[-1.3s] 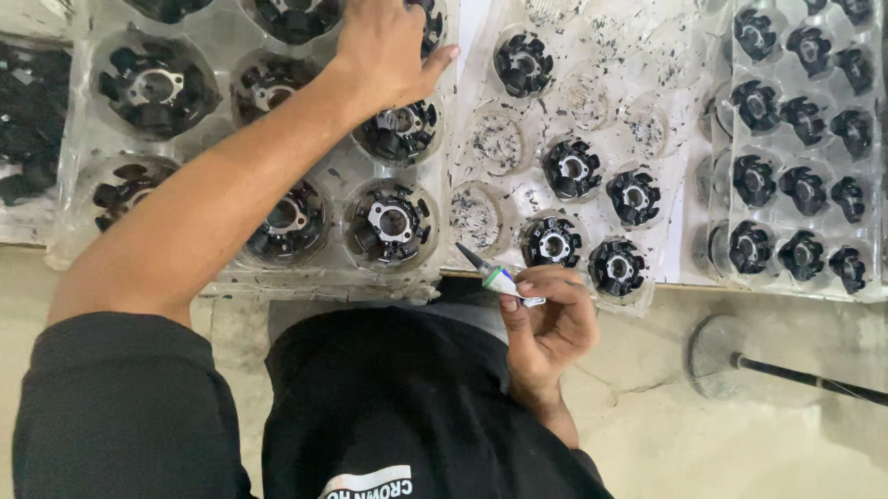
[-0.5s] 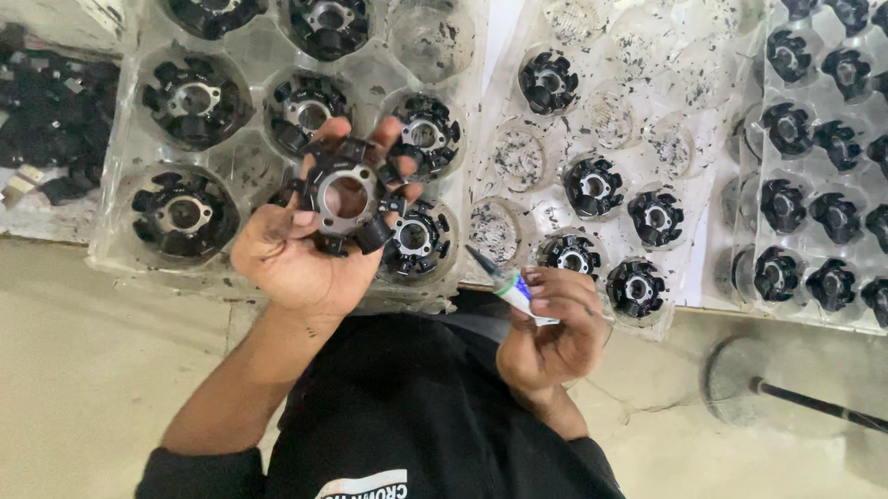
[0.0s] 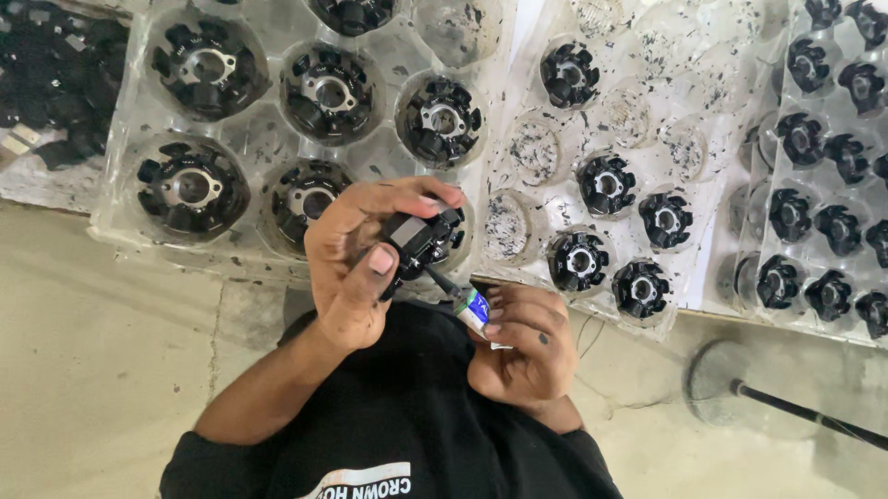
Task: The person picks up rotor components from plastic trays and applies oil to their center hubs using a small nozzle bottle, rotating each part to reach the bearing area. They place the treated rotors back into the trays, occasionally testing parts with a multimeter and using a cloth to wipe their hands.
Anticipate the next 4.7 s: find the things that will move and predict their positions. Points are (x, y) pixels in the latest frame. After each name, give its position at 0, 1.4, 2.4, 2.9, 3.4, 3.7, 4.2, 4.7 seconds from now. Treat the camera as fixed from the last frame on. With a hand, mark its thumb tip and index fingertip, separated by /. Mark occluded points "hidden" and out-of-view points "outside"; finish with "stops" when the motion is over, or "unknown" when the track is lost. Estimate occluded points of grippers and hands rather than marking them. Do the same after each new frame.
small glue tube with nozzle: (472, 308) (504, 302) (536, 319) (601, 370) (603, 327) (586, 316) (566, 263) (512, 300)
black rotor with metal hub: (412, 244) (417, 232) (408, 225) (468, 10) (458, 32) stops
black rotor with metal hub: hidden hidden hidden hidden outside outside (457, 152) (435, 222)
left hand: (387, 254)/(423, 216) (364, 212)/(420, 186) (374, 201)/(436, 191) outside outside outside (409, 185)/(431, 83) (431, 254)/(439, 194)
right hand: (478, 312)/(493, 326) (512, 312)/(534, 320) (544, 325)/(569, 337) (604, 373)/(631, 391) (606, 343)/(628, 349) (578, 333)/(602, 341) (567, 285)/(599, 283) (522, 307)/(541, 321)

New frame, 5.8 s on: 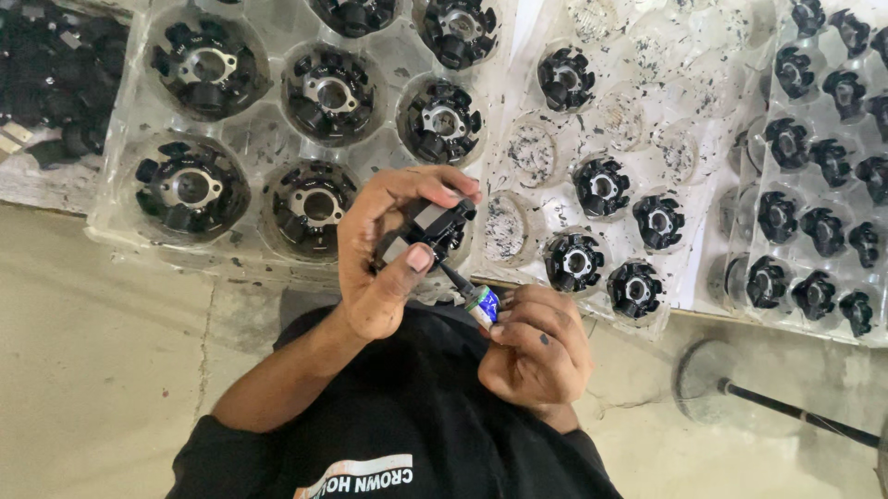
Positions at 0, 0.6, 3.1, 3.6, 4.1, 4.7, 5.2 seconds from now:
small glue tube with nozzle: (481, 305) (505, 300) (527, 177) (570, 176) (533, 226) (495, 281) (498, 285)
black rotor with metal hub: (423, 234) (420, 229) outside stops
black rotor with metal hub: hidden hidden hidden (485, 3) (375, 141) (435, 220) (442, 225)
left hand: (421, 252)/(436, 204) (370, 218)/(423, 181) unknown
right hand: (502, 306)/(508, 324) (496, 303)/(535, 324) (533, 189)/(552, 188) (570, 188)/(590, 188) (532, 231)/(559, 241) (509, 287)/(523, 295) (513, 286)/(524, 297)

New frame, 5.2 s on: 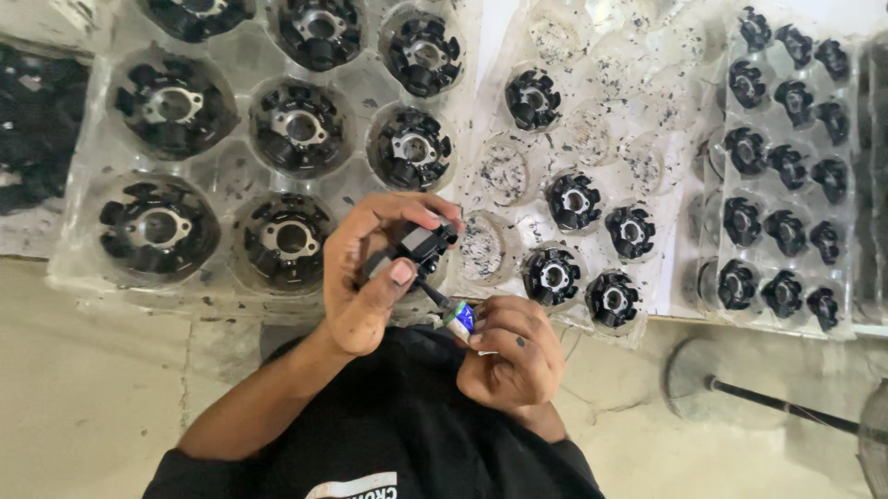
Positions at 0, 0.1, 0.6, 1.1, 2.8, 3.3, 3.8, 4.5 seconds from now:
small glue tube with nozzle: (461, 319) (460, 318) (460, 318) (466, 310) (490, 240) (481, 235) (486, 271) (490, 325)
black rotor with metal hub: (411, 252) (411, 254) (397, 250) (400, 254) outside stops
left hand: (407, 267)/(425, 223) (407, 263)/(424, 225) (351, 240)/(389, 201) (354, 240)/(401, 213) unknown
right hand: (476, 318)/(486, 330) (478, 318)/(486, 331) (470, 319)/(488, 331) (479, 309)/(496, 325) (495, 249)/(515, 252) (484, 245)/(503, 247) (497, 283)/(515, 279) (496, 338)/(519, 342)

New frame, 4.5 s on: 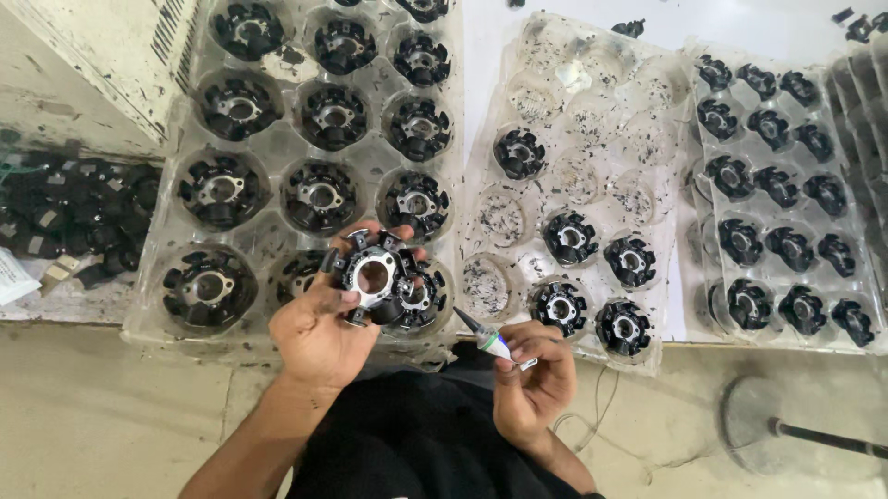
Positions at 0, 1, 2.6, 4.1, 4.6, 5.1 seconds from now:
small glue tube with nozzle: (493, 344) (457, 368) (464, 346) (500, 263) (501, 241) (516, 264)
black rotor with metal hub: (372, 276) (405, 308) (402, 295) hidden hidden outside
black rotor with metal hub: hidden hidden hidden hidden outside (390, 35)
left hand: (343, 291)/(376, 227) (406, 329)/(423, 283) (364, 277)/(404, 260) unknown
right hand: (498, 355)/(520, 357) (463, 371)/(477, 377) (470, 346)/(488, 355) (501, 270)/(515, 264) (505, 251)/(516, 243) (522, 279)/(532, 269)

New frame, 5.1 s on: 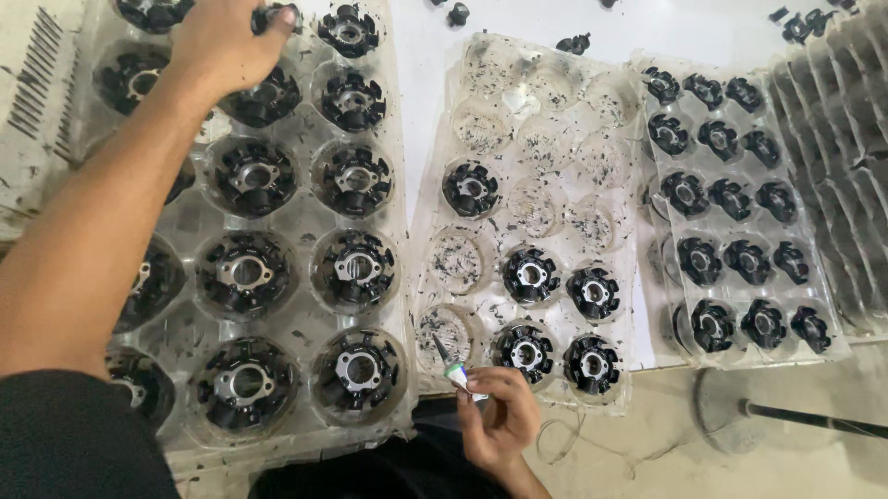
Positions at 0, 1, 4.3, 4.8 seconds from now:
small glue tube with nozzle: (458, 376) outside (504, 410) (503, 468)
black rotor with metal hub: (277, 137) (329, 478) hidden hidden
black rotor with metal hub: (348, 30) hidden hidden (328, 402)
right hand: (466, 391)/(475, 384) outside (505, 415)/(524, 421) (505, 469)/(529, 487)

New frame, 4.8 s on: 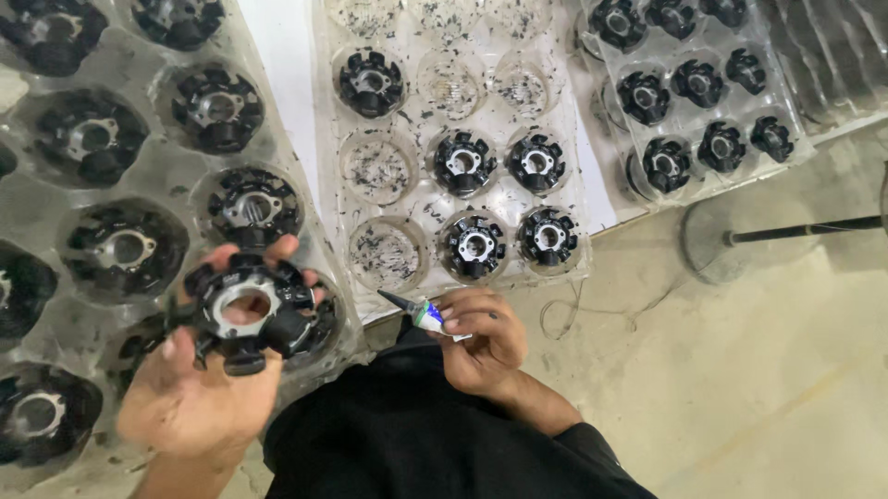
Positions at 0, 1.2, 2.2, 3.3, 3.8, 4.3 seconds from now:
small glue tube with nozzle: (429, 316) (423, 375) (421, 364) (442, 271) (500, 71) (551, 17)
black rotor with metal hub: (244, 306) (343, 339) (339, 327) (168, 63) outside outside
left hand: (202, 332)/(236, 249) (324, 363)/(347, 315) (274, 326)/(318, 281) outside/(156, 1) unknown
right hand: (436, 318)/(454, 324) (427, 369)/(445, 385) (424, 363)/(443, 379) (450, 273)/(469, 273) (488, 77)/(502, 61) (555, 12)/(562, 10)

